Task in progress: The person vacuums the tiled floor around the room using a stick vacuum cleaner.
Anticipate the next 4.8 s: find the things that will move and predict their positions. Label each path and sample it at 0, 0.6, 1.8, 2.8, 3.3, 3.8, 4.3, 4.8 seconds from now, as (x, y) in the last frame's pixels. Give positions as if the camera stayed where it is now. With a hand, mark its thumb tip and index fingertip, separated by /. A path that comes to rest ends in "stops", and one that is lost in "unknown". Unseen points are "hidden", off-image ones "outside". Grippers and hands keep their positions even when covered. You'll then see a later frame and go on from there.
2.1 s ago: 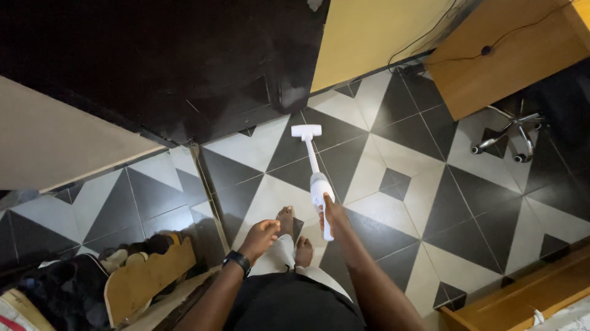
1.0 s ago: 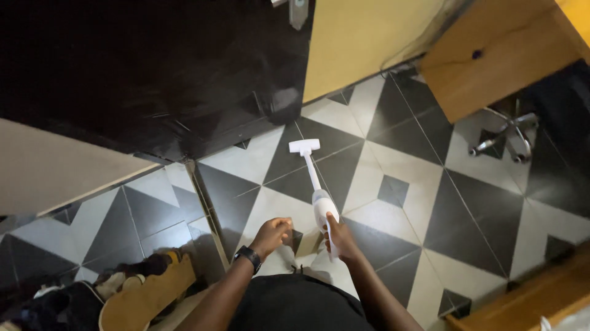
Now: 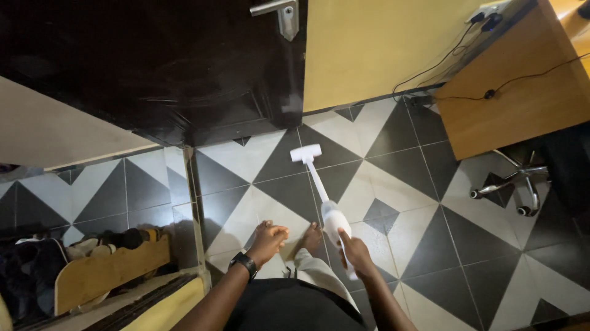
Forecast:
white stick vacuum cleaner: (328, 207) (332, 190) (345, 229) (326, 189) (322, 188) (355, 236) (356, 254) (335, 208)
left hand: (288, 231)/(290, 233) (289, 225)/(291, 225) (290, 229)/(292, 229) (285, 233)/(288, 234) (281, 232)/(283, 234) (300, 222)/(301, 224) (301, 229)/(303, 232) (308, 228)/(310, 228)
right hand: (341, 230)/(338, 247) (340, 206)/(340, 225) (360, 253)/(357, 271) (335, 202)/(331, 219) (333, 205)/(331, 222) (378, 269)/(375, 286) (377, 286)/(374, 305) (346, 229)/(339, 245)

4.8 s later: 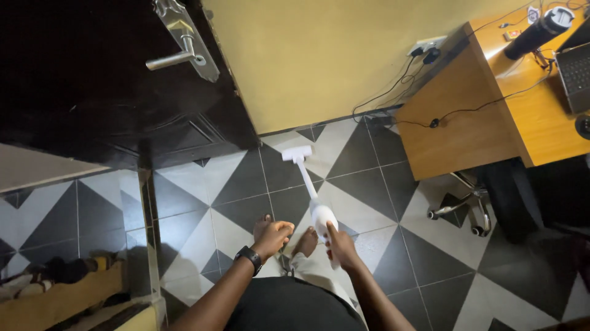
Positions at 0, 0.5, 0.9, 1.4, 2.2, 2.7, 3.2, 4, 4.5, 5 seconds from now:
white stick vacuum cleaner: (316, 203) (309, 185) (307, 195) (374, 226) (385, 246) (386, 214) (380, 217) (331, 244) (305, 183) (305, 202)
left hand: (292, 228)/(294, 228) (280, 235)/(281, 236) (283, 224)/(284, 226) (321, 210)/(321, 212) (337, 215)/(336, 217) (328, 214)/(326, 215) (325, 212)/(322, 215) (273, 234)/(276, 237) (240, 254)/(244, 253) (246, 238)/(251, 238)
right hand: (330, 222)/(325, 239) (318, 193)/(314, 209) (319, 212)/(315, 228) (390, 255)/(381, 268) (391, 277)/(377, 287) (386, 232)/(373, 240) (384, 241)/(371, 251) (350, 269)/(344, 283) (316, 192)/(313, 206) (320, 217)/(317, 232)

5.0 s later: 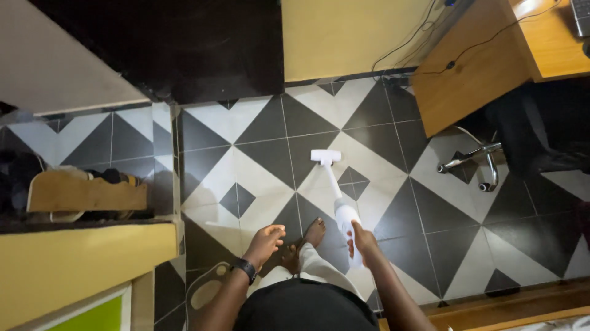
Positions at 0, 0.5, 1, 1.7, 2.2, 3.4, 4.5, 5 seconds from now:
white stick vacuum cleaner: (340, 204) (351, 244) (333, 214) (348, 204) (359, 196) (253, 176) (214, 172) (228, 178)
left hand: (281, 229)/(284, 229) (285, 233)/(287, 234) (283, 234)/(285, 235) (313, 214)/(314, 217) (312, 207)/(312, 210) (269, 205)/(274, 207) (250, 180)/(256, 183) (263, 182)/(268, 182)
right hand: (353, 221)/(348, 235) (377, 265)/(372, 282) (352, 230)/(351, 245) (371, 217)/(375, 233) (389, 201)/(400, 212) (269, 177)/(283, 186) (225, 169)/(239, 173) (238, 173)/(253, 177)

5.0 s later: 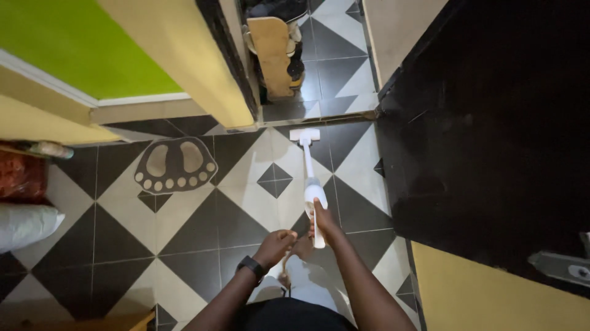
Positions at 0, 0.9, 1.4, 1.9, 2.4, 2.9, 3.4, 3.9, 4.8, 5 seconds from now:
white stick vacuum cleaner: (312, 184) (282, 256) (271, 235) (269, 206) (250, 181) (251, 179) (262, 176) (260, 144) (282, 149) (263, 151)
left hand: (295, 235)/(297, 237) (249, 289)/(254, 290) (251, 281)/(254, 285) (264, 269)/(270, 267) (258, 253)/(263, 251) (245, 228)/(252, 229) (238, 218)/(242, 217) (263, 192)/(265, 192) (286, 188)/(289, 187) (278, 196)/(281, 194)
right hand: (316, 198)/(311, 213) (299, 279)/(304, 296) (285, 251)/(290, 266) (280, 214)/(287, 228) (261, 187)/(269, 199) (268, 188)/(277, 203) (284, 181)/(297, 195) (278, 144)/(289, 154) (300, 141)/(316, 144) (280, 142)/(296, 145)

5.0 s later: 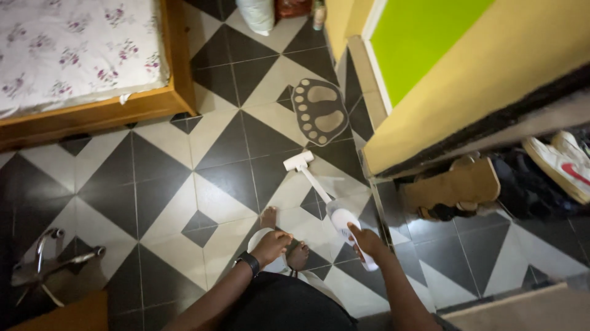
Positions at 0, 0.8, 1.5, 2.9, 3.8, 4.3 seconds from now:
white stick vacuum cleaner: (334, 207) (297, 134) (287, 116) (292, 128) stops
left hand: (291, 237)/(293, 238) (276, 177)/(278, 185) (279, 140)/(282, 147) (279, 150)/(281, 156) (302, 149)/(301, 154) (301, 152)/(299, 153)
right hand: (349, 225)/(351, 241) (313, 141)/(311, 160) (303, 126)/(298, 138) (305, 138)/(301, 151) (302, 141)/(298, 154) (303, 141)/(299, 156)

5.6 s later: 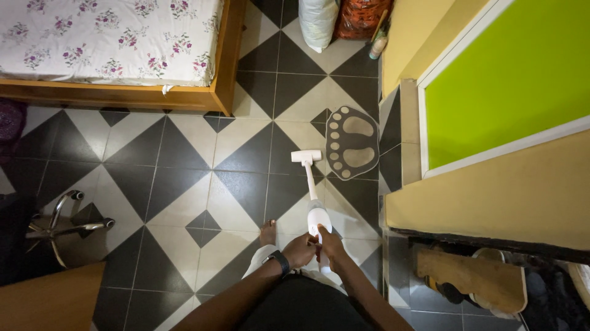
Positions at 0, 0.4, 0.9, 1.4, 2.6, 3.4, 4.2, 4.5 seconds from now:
white stick vacuum cleaner: (315, 207) (315, 207) (316, 206) (315, 211) (330, 169) (299, 96) (277, 22) outside
left hand: (317, 246)/(316, 239) (315, 246)/(316, 240) (318, 245)/(315, 241) (318, 247)/(315, 246) (316, 188)/(314, 193) (286, 108)/(287, 115) (251, 47)/(253, 55) (267, 15)/(271, 25)
right hand: (321, 225)/(316, 239) (322, 226)/(316, 238) (322, 226)/(316, 237) (321, 230)/(314, 241) (340, 178)/(339, 199) (313, 105)/(311, 114) (290, 26)/(289, 43) (288, 0)/(291, 19)

